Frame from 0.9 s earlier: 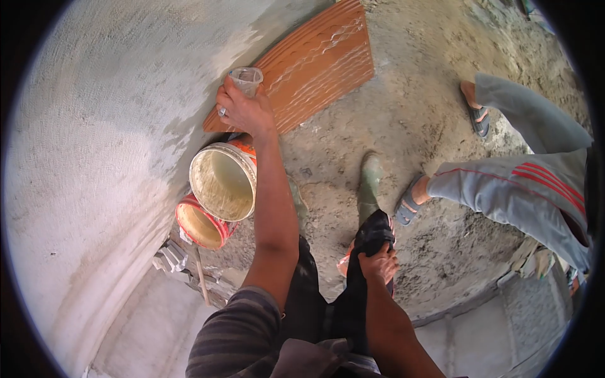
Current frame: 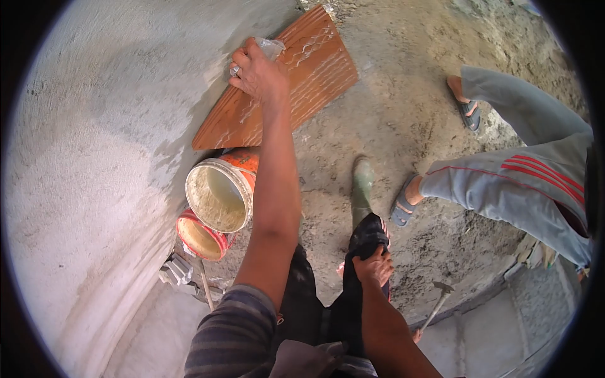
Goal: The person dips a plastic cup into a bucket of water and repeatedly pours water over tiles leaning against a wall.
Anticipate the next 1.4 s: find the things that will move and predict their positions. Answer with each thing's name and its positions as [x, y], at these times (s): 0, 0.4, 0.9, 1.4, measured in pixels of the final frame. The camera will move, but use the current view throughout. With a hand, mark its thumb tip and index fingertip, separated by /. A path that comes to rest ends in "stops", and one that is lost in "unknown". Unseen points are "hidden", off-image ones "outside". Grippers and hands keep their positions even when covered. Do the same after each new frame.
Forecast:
clear plastic cup: [269, 49] [294, 17] [265, 99] [228, 193]
left hand: [276, 62]/[251, 42] [296, 34]/[277, 13] [278, 108]/[243, 95] [239, 194]/[219, 193]

